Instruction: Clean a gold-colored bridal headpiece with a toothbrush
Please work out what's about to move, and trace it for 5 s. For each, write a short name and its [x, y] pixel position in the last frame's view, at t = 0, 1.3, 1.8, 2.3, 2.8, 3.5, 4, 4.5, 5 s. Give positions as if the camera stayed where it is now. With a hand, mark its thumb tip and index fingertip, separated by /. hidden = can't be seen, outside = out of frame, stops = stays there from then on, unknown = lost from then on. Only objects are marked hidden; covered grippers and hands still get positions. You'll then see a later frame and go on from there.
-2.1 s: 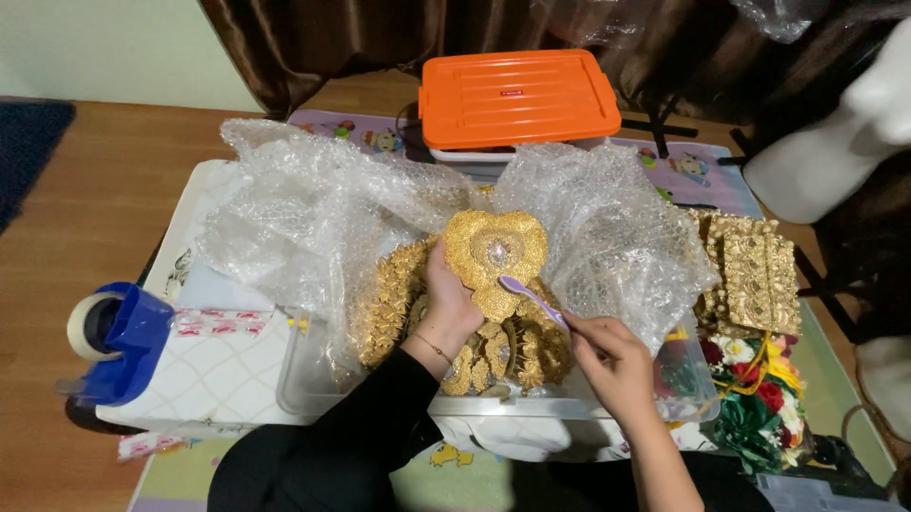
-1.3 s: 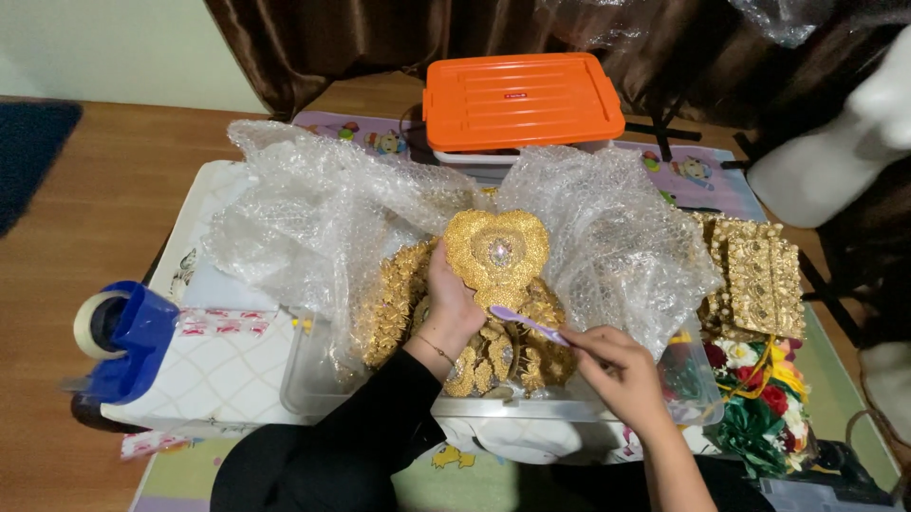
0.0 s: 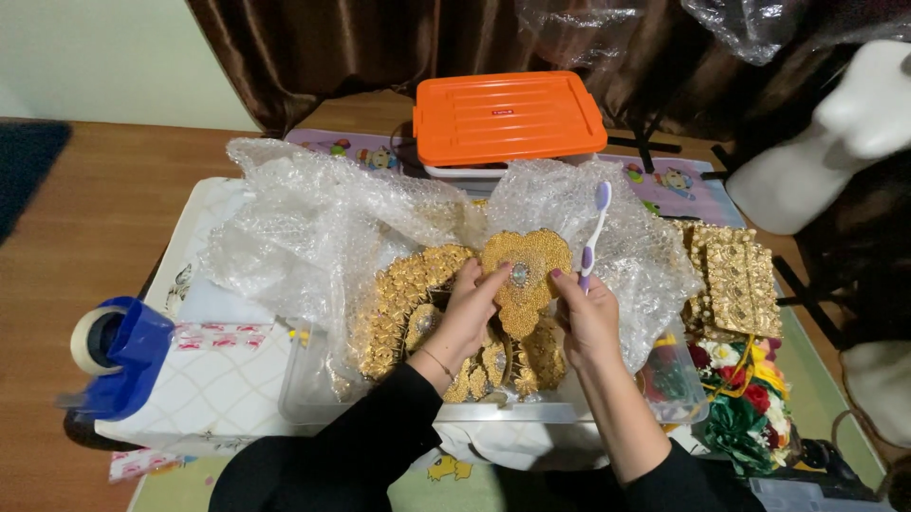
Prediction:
gold heart-shaped headpiece ornament: [524, 277] [509, 291] [513, 290] [516, 289] [516, 293] [513, 289] [498, 278] [494, 277] [491, 274]
purple and white toothbrush: [591, 245] [532, 305] [517, 297] [522, 285] [527, 282] [519, 326] [524, 344] [528, 345] [538, 338]
left hand: [511, 259]/[479, 256] [465, 243]/[529, 253] [468, 244]/[521, 257] [471, 250]/[520, 264] [477, 244]/[530, 263] [463, 243]/[533, 256] [447, 240]/[489, 251] [443, 242]/[509, 241] [438, 243]/[496, 244]
right hand: [553, 271]/[558, 282] [559, 340]/[548, 318] [543, 327]/[532, 308] [547, 316]/[538, 297] [552, 313]/[544, 294] [555, 358]/[542, 340] [554, 379]/[544, 355] [561, 380]/[550, 359] [575, 370]/[561, 354]

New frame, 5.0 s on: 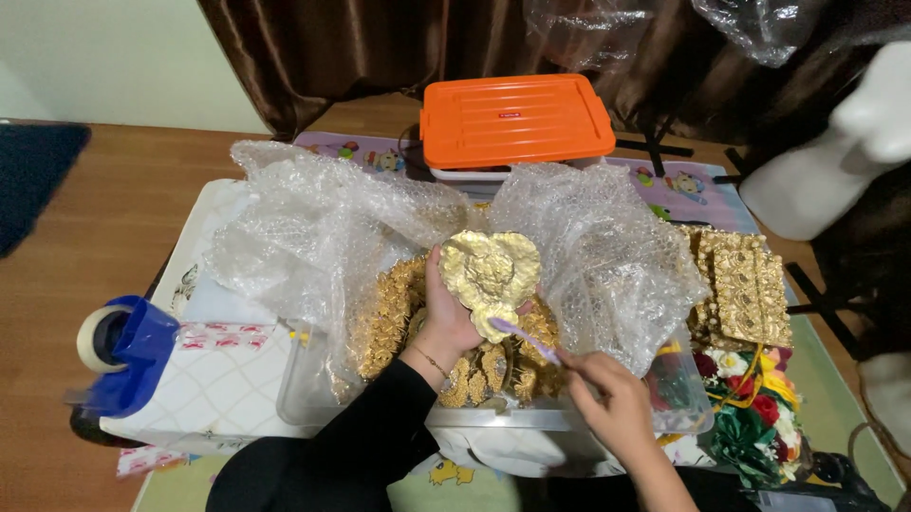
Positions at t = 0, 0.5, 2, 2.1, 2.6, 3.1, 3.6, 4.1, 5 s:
gold heart-shaped headpiece ornament: [490, 279] [489, 277] [507, 288] [506, 288] [500, 284] [500, 284] [494, 281] [496, 281] [504, 286]
purple and white toothbrush: [537, 344] [542, 315] [539, 287] [557, 280] [557, 290] [561, 295] [563, 308] [571, 307] [544, 299]
left hand: [436, 247]/[495, 249] [436, 239]/[495, 242] [465, 241]/[513, 255] [462, 240]/[512, 255] [452, 252]/[512, 255] [450, 253]/[509, 254] [449, 247]/[507, 247] [449, 246]/[506, 246] [456, 250]/[513, 249]
right hand: [573, 377]/[560, 361] [576, 346]/[562, 327] [560, 325]/[555, 304] [572, 319]/[571, 299] [579, 328]/[572, 304] [584, 334]/[579, 311] [595, 342]/[585, 320] [602, 340]/[593, 319] [570, 334]/[562, 309]

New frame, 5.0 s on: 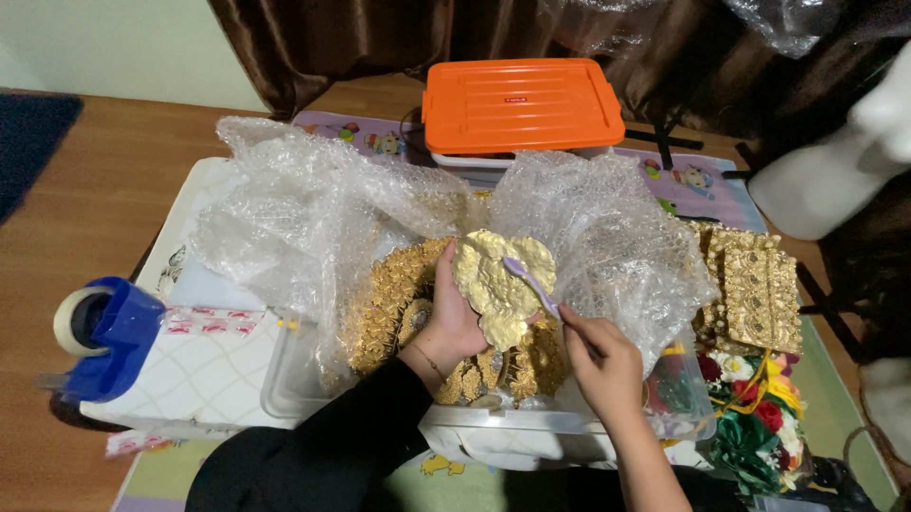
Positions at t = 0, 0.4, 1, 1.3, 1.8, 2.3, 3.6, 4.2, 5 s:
gold heart-shaped headpiece ornament: [503, 283] [506, 286] [510, 290] [513, 292] [524, 305] [523, 312] [513, 304] [511, 291] [496, 282]
purple and white toothbrush: [544, 297] [526, 311] [537, 297] [527, 305] [534, 297] [539, 296] [534, 297] [535, 313] [550, 308]
left hand: [453, 243]/[513, 244] [459, 242]/[507, 254] [464, 245]/[515, 259] [471, 245]/[522, 267] [490, 249]/[538, 276] [487, 258]/[545, 272] [477, 251]/[534, 265] [468, 243]/[514, 254] [447, 238]/[486, 250]
right hand: [569, 334]/[563, 308] [554, 347]/[545, 324] [564, 336]/[556, 312] [560, 341]/[547, 316] [562, 330]/[555, 309] [565, 334]/[558, 308] [556, 341]/[549, 320] [560, 355]/[554, 329] [578, 351]/[571, 334]

